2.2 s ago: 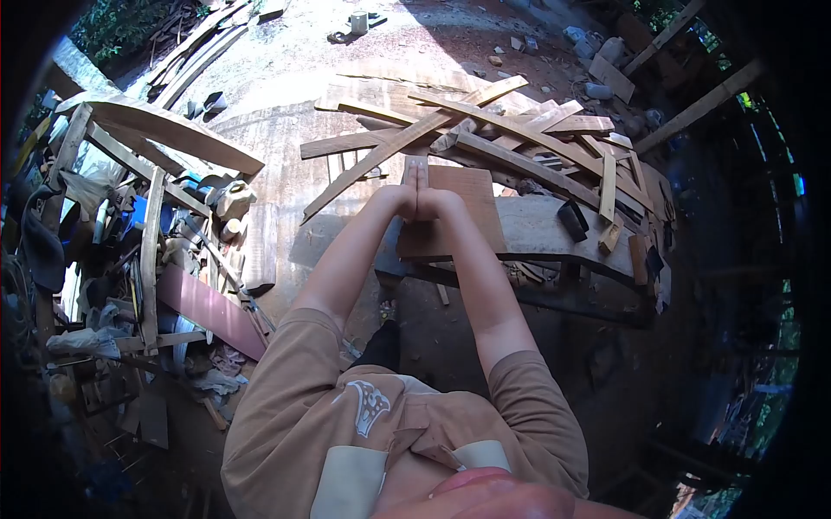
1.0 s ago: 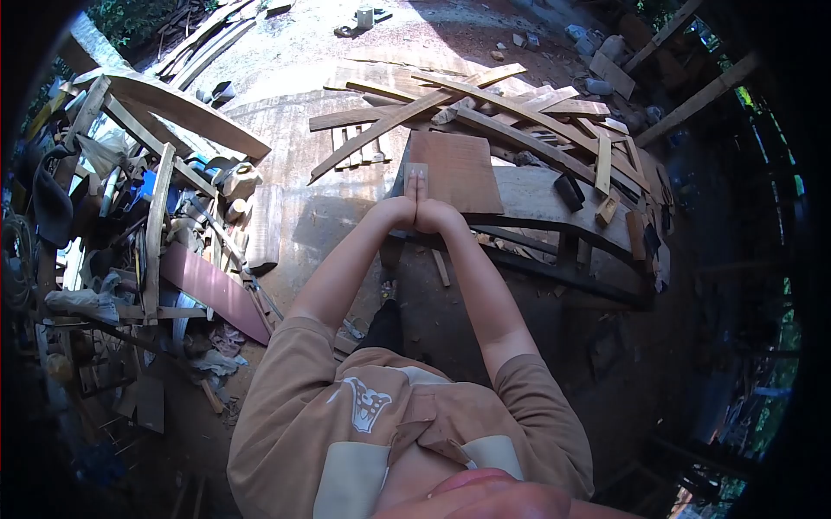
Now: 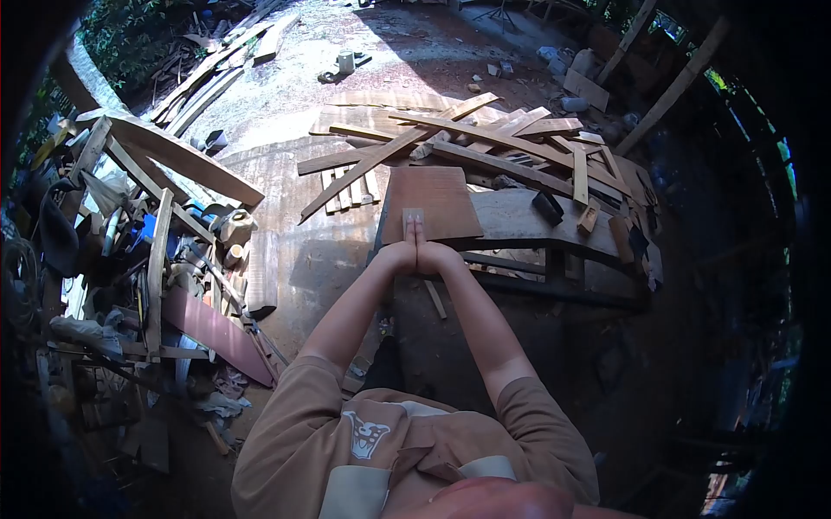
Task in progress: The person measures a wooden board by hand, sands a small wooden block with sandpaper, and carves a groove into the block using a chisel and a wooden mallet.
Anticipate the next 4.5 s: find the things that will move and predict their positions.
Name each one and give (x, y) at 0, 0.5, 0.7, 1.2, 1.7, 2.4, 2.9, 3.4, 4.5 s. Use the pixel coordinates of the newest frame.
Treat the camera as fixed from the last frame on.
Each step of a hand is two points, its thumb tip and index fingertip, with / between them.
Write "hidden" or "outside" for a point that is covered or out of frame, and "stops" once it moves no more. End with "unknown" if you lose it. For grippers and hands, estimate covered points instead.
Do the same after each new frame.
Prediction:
grey-brown sanding block: (412, 224) (415, 209) (415, 187) (429, 204) (430, 175) (437, 217) (437, 190) (438, 176) (449, 172)
left hand: (411, 262)/(406, 246) (417, 243)/(410, 230) (418, 216)/(412, 221) (426, 241)/(415, 208) (427, 206)/(419, 184) (440, 254)/(425, 218) (435, 225)/(428, 202) (436, 212)/(432, 184) (450, 204)/(443, 170)
right hand: (412, 261)/(423, 224) (418, 244)/(427, 204) (417, 221)/(426, 193) (434, 244)/(438, 209) (433, 205)/(441, 172) (443, 254)/(447, 221) (441, 223)/(448, 188) (441, 206)/(449, 173) (450, 200)/(457, 165)

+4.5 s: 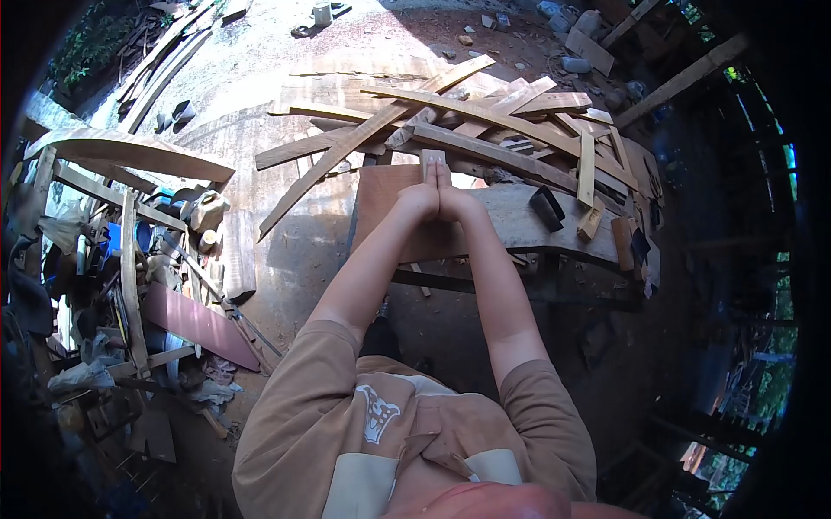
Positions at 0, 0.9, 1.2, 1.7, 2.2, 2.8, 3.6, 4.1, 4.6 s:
grey-brown sanding block: (432, 167) (445, 246) (442, 203) (441, 188) (438, 191) (455, 189) stops
small yellow grooved wooden block: (590, 222) (590, 222) (590, 222) (590, 222) (590, 222) (590, 222) (608, 232) stops
left hand: (432, 211)/(425, 166) (450, 293)/(437, 244) (442, 246)/(429, 199) (437, 222)/(431, 170) (447, 218)/(421, 178) (598, 243)/(595, 217) (605, 249)/(609, 218) (606, 200)/(608, 187) (595, 187)/(593, 179)
right hand: (432, 207)/(443, 161) (453, 292)/(460, 246) (448, 251)/(458, 202) (462, 226)/(465, 178) (595, 258)/(593, 247) (630, 252)/(637, 242) (639, 252)/(638, 244) (632, 254)/(636, 240) (631, 256)/(636, 239)

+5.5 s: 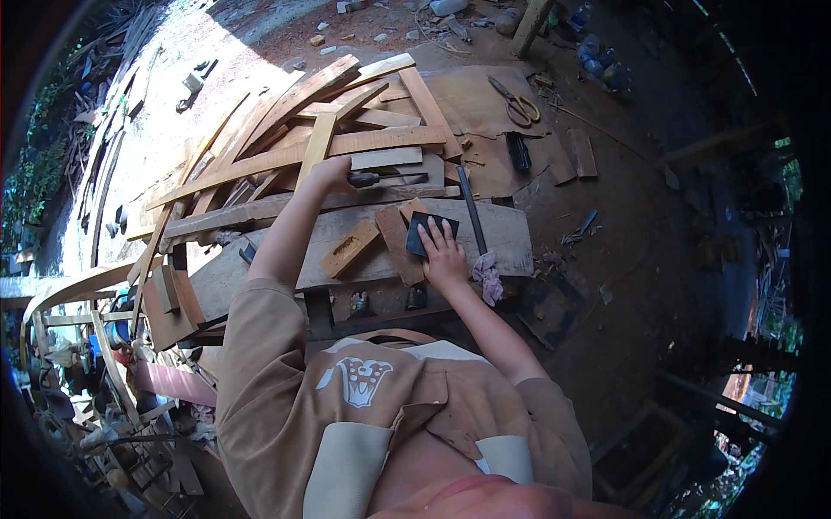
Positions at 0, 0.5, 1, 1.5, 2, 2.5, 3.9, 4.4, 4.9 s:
wooden-handled chisel: (370, 179) (357, 164) (307, 197) (318, 211) (325, 202) stops
left hand: (351, 195)/(346, 169) (340, 171)/(330, 150) (300, 219)/(288, 192) (316, 232)/(294, 215) (344, 225)/(329, 209) (346, 223)/(340, 208) (345, 220)/(334, 216) (343, 217)/(335, 211) (342, 216)/(337, 209)

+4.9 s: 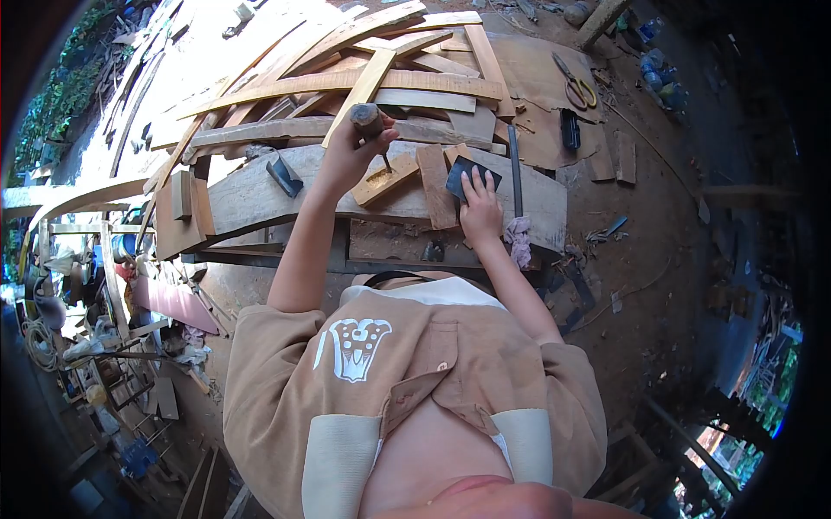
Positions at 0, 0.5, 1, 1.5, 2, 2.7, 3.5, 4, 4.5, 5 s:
dark square sandpaper sheet: (473, 180) (472, 181) (472, 180) (471, 181) (472, 179) (446, 112) stops
wooden-handled chisel: (371, 126) (372, 124) (376, 122) (382, 124) (377, 125) (372, 124) (375, 121) (385, 123) (391, 125) (392, 126)
long wooden mallet block: (457, 153) (457, 153) (457, 153) (457, 153) (457, 153) (457, 153) (465, 163) (292, 95) (345, 136) (389, 114)
left hand: (393, 132)/(388, 124) (397, 132)/(389, 121) (401, 130)/(392, 119) (404, 132)/(395, 123) (398, 129)/(387, 123) (394, 128)/(379, 121) (396, 128)/(379, 121) (406, 131)/(387, 116) stops
right hand: (468, 203)/(464, 175) (468, 203)/(464, 175) (468, 203)/(465, 176) (468, 203)/(465, 175) (468, 201)/(467, 174) (454, 123)/(460, 99) (483, 192)/(495, 164) (441, 147)/(472, 60) (442, 175)/(433, 111) (471, 168)/(480, 96)

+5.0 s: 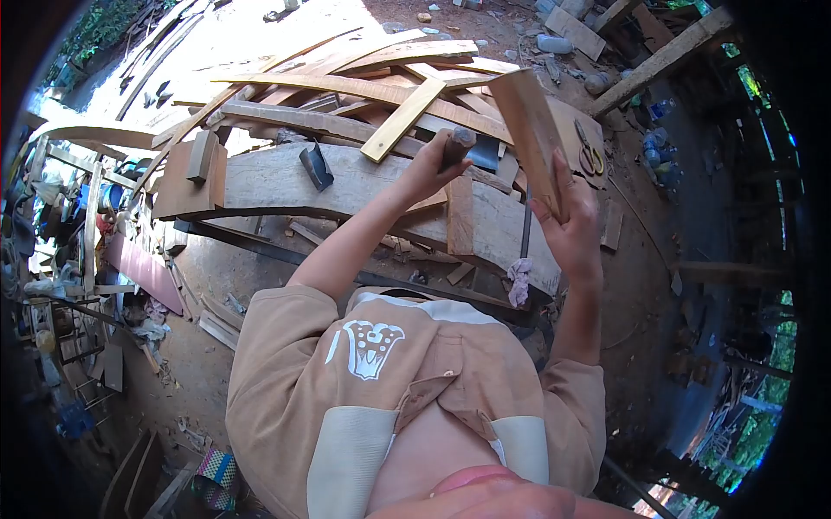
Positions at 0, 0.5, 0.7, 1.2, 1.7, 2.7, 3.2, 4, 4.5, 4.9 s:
wooden-handled chisel: (456, 149) (460, 149) (465, 159) (476, 163) (462, 163) (497, 171) (488, 164) (480, 157) (463, 153) (467, 147)
long wooden mallet block: (534, 143) (607, 134) (511, 151) (513, 200) (500, 218) stops
left hand: (470, 163)/(459, 144) (472, 167)/(462, 148) (478, 172)/(469, 152) (485, 178)/(480, 155) (454, 186)/(446, 154) (410, 201)/(412, 174) (410, 201)/(414, 175) (411, 201)/(414, 173) (462, 171)/(467, 141) (490, 157)/(473, 150)
right hand: (531, 201)/(558, 149) (567, 206)/(603, 152) (511, 208)/(538, 165) (503, 236)/(524, 207) (476, 139)/(460, 127) (549, 152)/(537, 157) (536, 141)/(522, 147) (529, 126)/(513, 131) (476, 127)/(474, 123) (501, 160)/(520, 145)

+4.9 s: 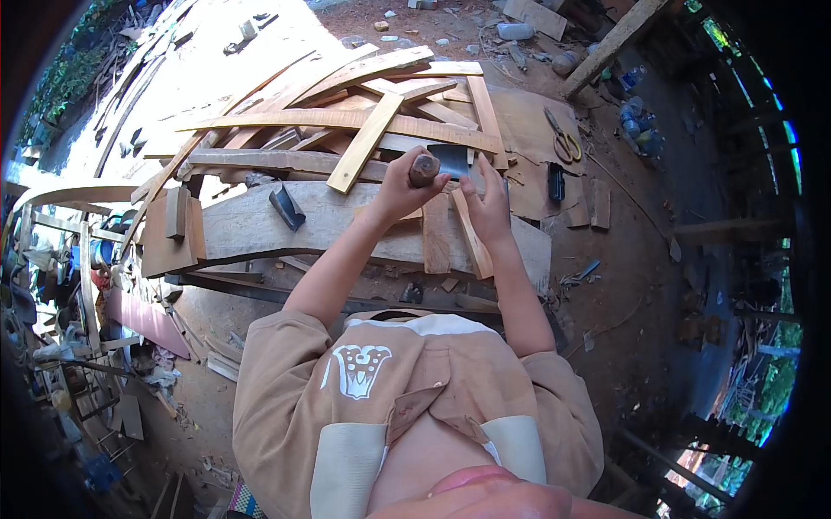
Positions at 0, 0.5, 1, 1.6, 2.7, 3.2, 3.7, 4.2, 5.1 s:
wooden-handled chisel: (423, 171) (424, 168) (428, 168) (421, 173) (413, 167) (405, 158) (395, 171) (405, 174) (416, 179)
long wooden mallet block: (471, 235) (470, 223) (495, 181) (568, 149) (488, 218) (488, 217) (486, 218) (482, 206) (459, 151)
left hand: (449, 178)/(431, 174) (445, 174)/(429, 170) (449, 177)/(435, 169) (438, 181)/(432, 168) (436, 173)/(424, 170) (429, 164)/(419, 161) (421, 175)/(410, 168) (430, 178)/(422, 172) (439, 182)/(432, 174)
right hand: (462, 178)/(482, 156) (464, 253)/(482, 222) (493, 214)/(515, 180) (530, 201)/(585, 159) (482, 244)/(501, 218) stops

